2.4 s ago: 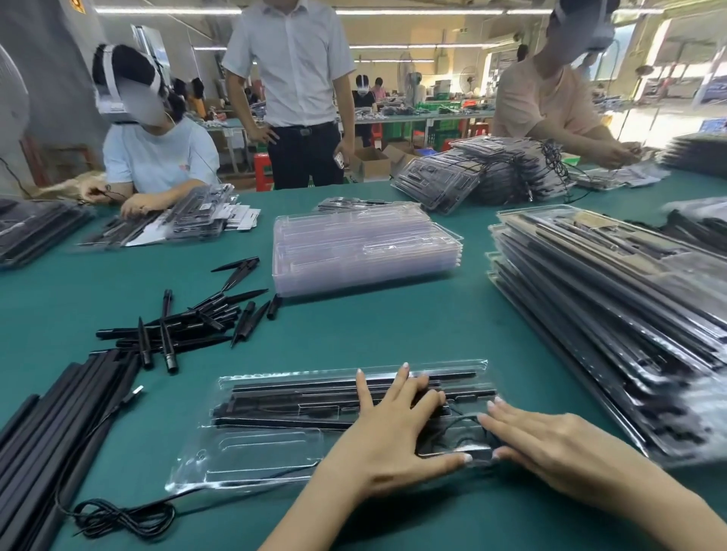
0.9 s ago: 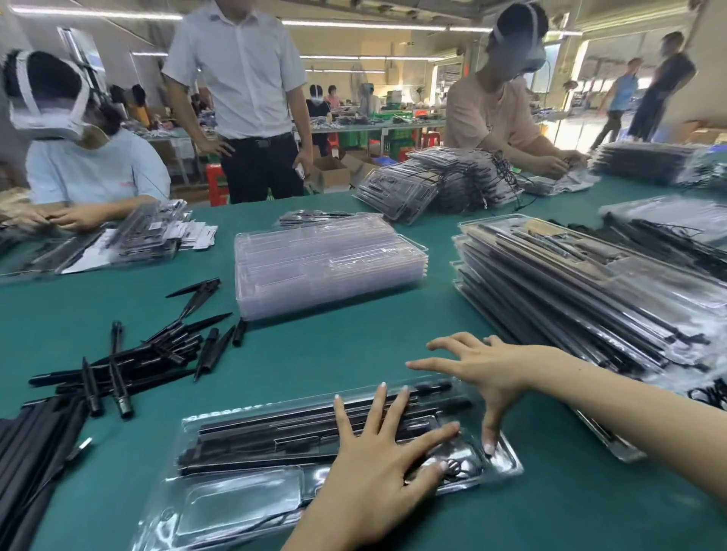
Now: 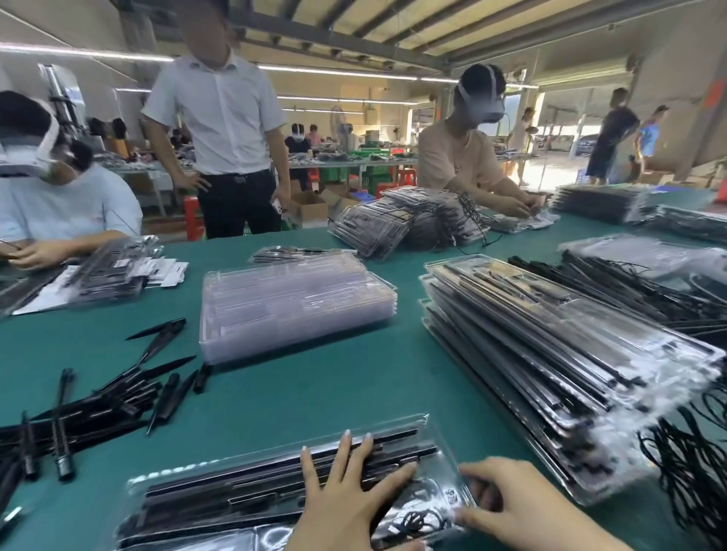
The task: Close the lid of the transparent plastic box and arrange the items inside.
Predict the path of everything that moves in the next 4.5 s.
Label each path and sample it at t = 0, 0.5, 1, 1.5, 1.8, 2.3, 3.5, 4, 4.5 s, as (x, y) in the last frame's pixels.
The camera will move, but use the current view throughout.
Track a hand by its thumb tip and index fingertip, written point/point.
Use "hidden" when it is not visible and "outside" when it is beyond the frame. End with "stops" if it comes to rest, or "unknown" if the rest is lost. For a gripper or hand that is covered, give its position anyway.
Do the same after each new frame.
clear plastic box filled with black parts: (298, 496) (292, 506) (295, 507) (286, 518) (290, 521) (285, 521) (296, 517) stops
left hand: (427, 536)/(411, 444) (427, 540)/(426, 467) (437, 546)/(428, 467) (417, 489)/(425, 451) (421, 493)/(425, 452) (415, 482)/(420, 447) (427, 528)/(420, 457) (422, 535)/(421, 461) (430, 548)/(419, 460)
right hand: (442, 513)/(457, 493) (446, 501)/(442, 505) (457, 475)/(458, 475) (445, 500)/(431, 465) (418, 548)/(403, 495) (408, 539)/(395, 499) (419, 527)/(439, 486) (427, 516)/(436, 500) (469, 511)/(455, 466)

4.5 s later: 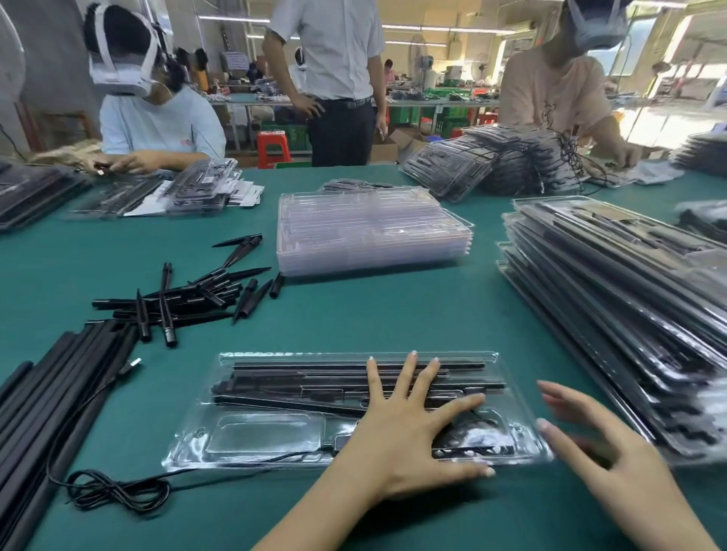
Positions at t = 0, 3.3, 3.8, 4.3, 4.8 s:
left hand: (489, 466)/(486, 388) (450, 390)/(433, 340) (345, 404)/(347, 349) (353, 408)/(341, 346) (373, 425)/(359, 347)
right hand: (539, 441)/(528, 398) (490, 421)/(459, 312) (434, 379)/(411, 298) (352, 430)/(357, 337) (365, 430)/(359, 339)

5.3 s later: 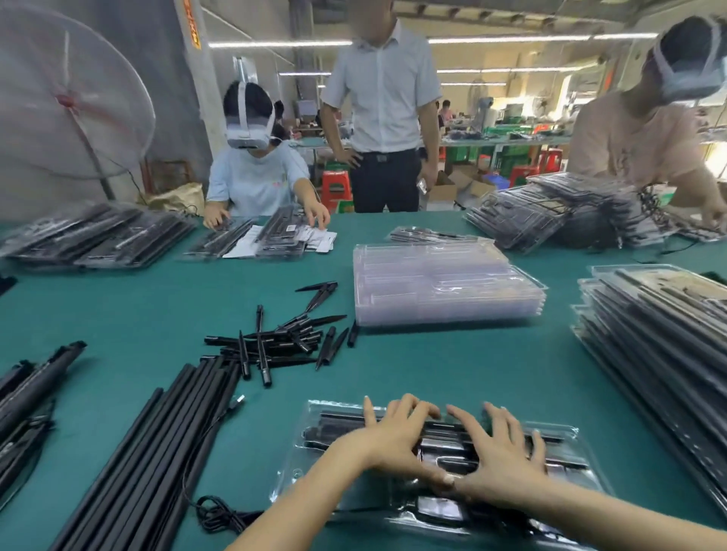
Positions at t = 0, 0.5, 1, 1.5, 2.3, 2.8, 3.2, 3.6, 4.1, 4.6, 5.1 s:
clear plastic box filled with black parts: (443, 468) (443, 449) (437, 441) (438, 446) (437, 440) (442, 443) (442, 446) (438, 455) (441, 461) (443, 457) (446, 473)
left hand: (451, 474)/(438, 411) (437, 464)/(434, 408) (433, 458)/(435, 410) (428, 464)/(431, 411) (424, 460)/(430, 410) (435, 469)/(437, 411) (434, 473)/(437, 410) (442, 485)/(434, 405) (443, 485)/(432, 407) (433, 469)/(423, 409) (422, 469)/(424, 416)
right hand: (424, 479)/(442, 403) (430, 463)/(470, 383) (414, 440)/(453, 372) (448, 462)/(463, 385) (420, 471)/(444, 395) (418, 469)/(453, 384) (411, 469)/(447, 385) (429, 484)/(440, 384) (437, 486)/(442, 394) (424, 485)/(439, 391) (441, 434)/(445, 390)

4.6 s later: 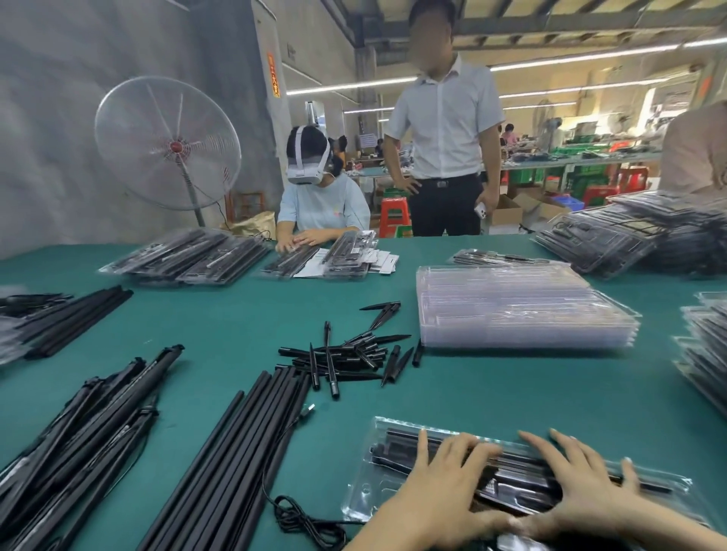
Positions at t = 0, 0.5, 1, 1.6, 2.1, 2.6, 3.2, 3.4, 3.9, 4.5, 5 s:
clear plastic box filled with black parts: (523, 494) (527, 514) (523, 511) (519, 505) (516, 501) (500, 519) (496, 522) (505, 524) (512, 511) (510, 513) (506, 514)
black coiled USB cable: (307, 523) (307, 523) (307, 523) (324, 533) (328, 517) (319, 512) (316, 515) (309, 506) stops
left hand: (512, 506)/(498, 439) (498, 504)/(499, 446) (350, 426)/(346, 412) (348, 525)/(335, 518) (349, 482)/(342, 473) (343, 475)/(337, 476) (337, 488)/(333, 489) (354, 480)/(344, 477) (371, 480)/(353, 470) (369, 499)/(352, 465) (371, 472)/(350, 471)
right hand: (502, 522)/(514, 421) (520, 468)/(522, 421) (446, 465)/(468, 390) (354, 490)/(377, 404) (358, 489)/(367, 413) (359, 495)/(351, 443) (351, 494)/(354, 448) (355, 502)/(356, 440) (356, 486)/(347, 426) (362, 496)/(341, 431) (355, 476)/(337, 420)

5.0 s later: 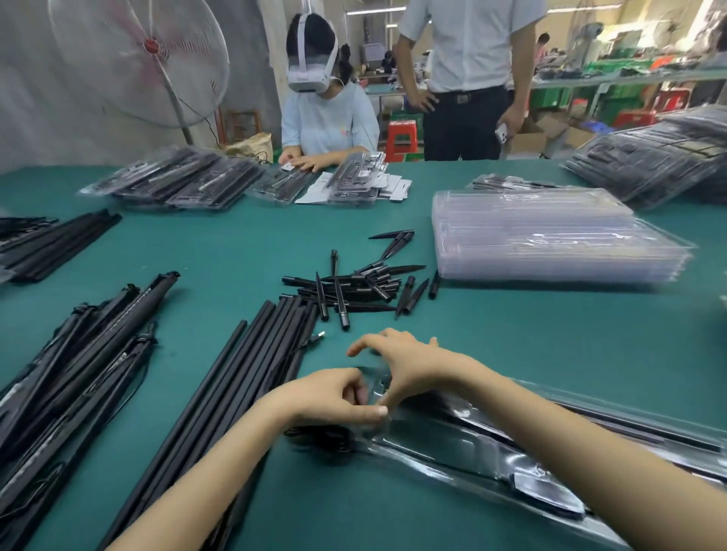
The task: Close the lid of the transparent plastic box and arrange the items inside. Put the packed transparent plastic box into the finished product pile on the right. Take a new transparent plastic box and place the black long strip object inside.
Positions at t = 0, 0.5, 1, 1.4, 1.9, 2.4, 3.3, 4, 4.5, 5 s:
clear plastic box filled with black parts: (534, 449) (550, 440) (552, 388) outside outside outside stops
black coiled USB cable: (321, 437) (337, 434) hidden hidden hidden hidden hidden hidden hidden hidden
clear plastic clamshell box: hidden hidden hidden hidden hidden hidden hidden (561, 226) (566, 208) (577, 282)
left hand: (388, 404)/(364, 402) (385, 416)/(375, 391) (408, 331)/(406, 363) outside outside outside/(673, 271) (478, 294)/(466, 246) (493, 321)/(491, 278) (485, 288)/(498, 248) (397, 291)/(413, 268)
right hand: (370, 407)/(350, 351) (510, 533)/(470, 531) (663, 454)/(652, 419) outside outside (666, 239)/(658, 216) (490, 247)/(495, 256) (493, 243)/(511, 257) (540, 168)/(527, 180) (519, 310)/(523, 314)

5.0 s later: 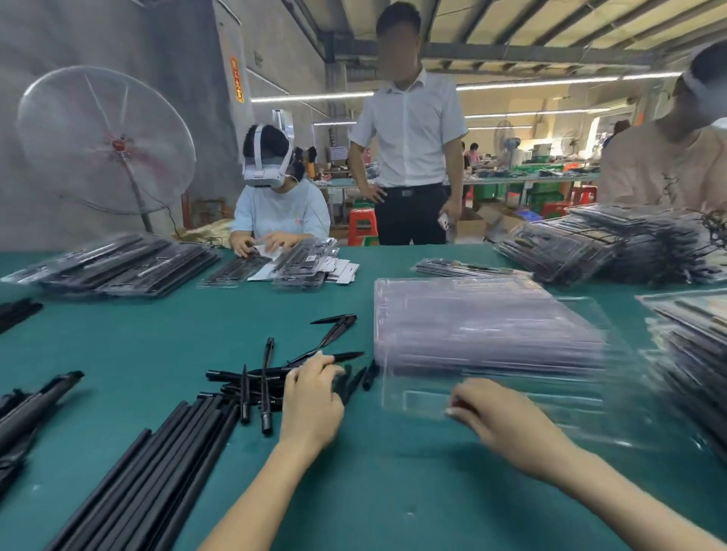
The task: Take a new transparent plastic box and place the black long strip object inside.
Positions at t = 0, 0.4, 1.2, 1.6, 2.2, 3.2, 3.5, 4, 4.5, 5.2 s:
clear plastic clamshell box: (500, 369) (479, 497) (451, 490) stops
long black rod: hidden (158, 531) (338, 451) (441, 462) (450, 483) (443, 478) stops
short black pointed stake: hidden hidden hidden hidden hidden (396, 391) (487, 489) (503, 539) (500, 533) (500, 533)
left hand: (325, 385)/(343, 359) (229, 446)/(216, 439) (283, 384)/(284, 398) (331, 435)/(332, 436) outside/(341, 519) (436, 433)/(428, 427) (553, 514)/(552, 510) (493, 520)/(505, 522) (434, 509)/(457, 482) outside
right hand: (444, 404)/(450, 408) outside (414, 502)/(379, 521) (561, 503)/(538, 493) outside/(552, 533) (581, 485)/(557, 465) (560, 531)/(543, 503) outside/(540, 544) (503, 516)/(527, 544) outside

